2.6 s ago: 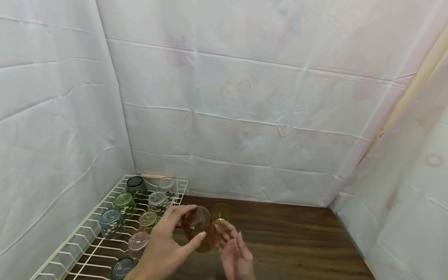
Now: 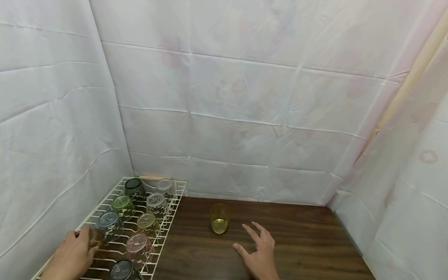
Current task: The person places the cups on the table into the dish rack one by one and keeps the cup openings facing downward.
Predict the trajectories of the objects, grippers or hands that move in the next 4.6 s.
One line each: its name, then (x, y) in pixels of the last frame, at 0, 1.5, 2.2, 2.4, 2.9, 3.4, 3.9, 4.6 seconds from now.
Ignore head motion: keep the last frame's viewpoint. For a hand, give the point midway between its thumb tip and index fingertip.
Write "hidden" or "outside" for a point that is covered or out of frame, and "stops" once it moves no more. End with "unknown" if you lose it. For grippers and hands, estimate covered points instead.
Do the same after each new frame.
left hand: (87, 244) (89, 241) (88, 245) (87, 243) (89, 247) (91, 249) (92, 251) (94, 251)
right hand: (236, 236) (231, 238) (223, 228) (221, 225) (216, 218) (217, 214) stops

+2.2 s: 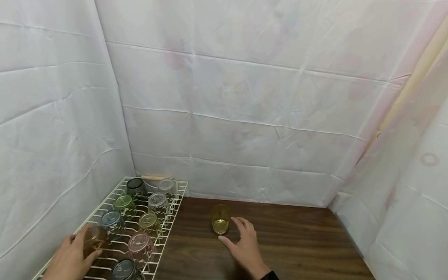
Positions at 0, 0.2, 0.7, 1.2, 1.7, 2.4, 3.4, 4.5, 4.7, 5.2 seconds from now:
yellow glass cup: (221, 219) (221, 219) (221, 219) (219, 216) (219, 216) (219, 217) (227, 225) (216, 233) (213, 234) (212, 235)
left hand: (90, 244) (90, 242) (91, 246) (93, 247) (94, 250) (97, 250) (113, 241) (198, 224) (212, 225) (215, 229)
right hand: (224, 229) (222, 225) (218, 218) (218, 215) (218, 215) (220, 214) (234, 225) (224, 231) (220, 232) (218, 233)

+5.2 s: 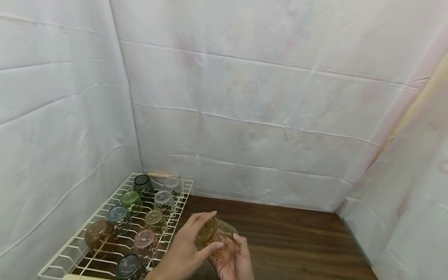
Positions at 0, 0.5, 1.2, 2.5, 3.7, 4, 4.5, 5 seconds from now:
yellow glass cup: (216, 236) (212, 235) (166, 231) (78, 253) (81, 244) (81, 248) (84, 251) (86, 253)
left hand: (220, 229) (214, 230) (164, 224) (77, 240) (76, 233) (78, 239) (83, 242) (82, 244)
right hand: (222, 234) (216, 233) (240, 219) (265, 222) stops

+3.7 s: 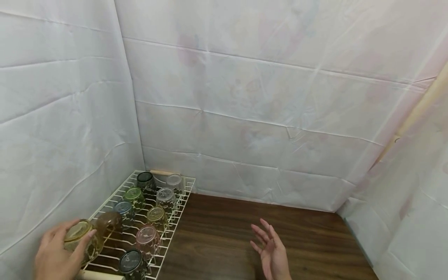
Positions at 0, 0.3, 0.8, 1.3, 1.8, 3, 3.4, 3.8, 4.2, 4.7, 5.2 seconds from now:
yellow glass cup: (84, 239) (85, 243) (87, 246) (89, 247) (89, 248) (92, 249) (91, 247) (90, 246) (97, 234) (103, 225) (108, 225)
left hand: (80, 228) (82, 234) (87, 237) (85, 239) (91, 240) (94, 248) (99, 248) (96, 241) (99, 230) (108, 220) (113, 223)
right hand: (265, 223) (266, 223) (265, 224) (265, 224) (264, 224) (259, 223) stops

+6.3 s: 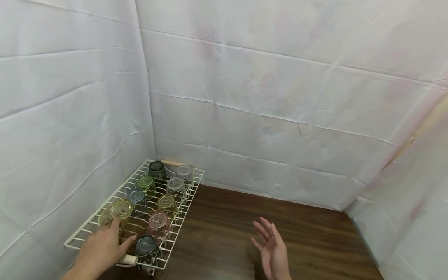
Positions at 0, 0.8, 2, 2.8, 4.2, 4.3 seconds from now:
yellow glass cup: (117, 215) (122, 212) (123, 211) (127, 219) (130, 219) (131, 219)
left hand: (124, 233) (126, 230) (124, 222) (127, 224) (135, 217) (133, 217)

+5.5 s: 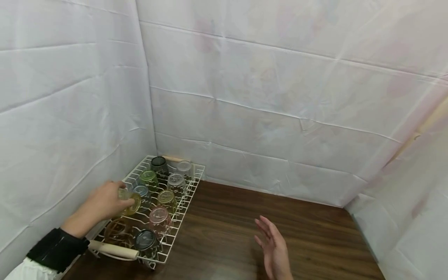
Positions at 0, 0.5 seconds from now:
yellow glass cup: (127, 200) (165, 203)
left hand: (125, 195) (165, 198)
right hand: (264, 220) (222, 219)

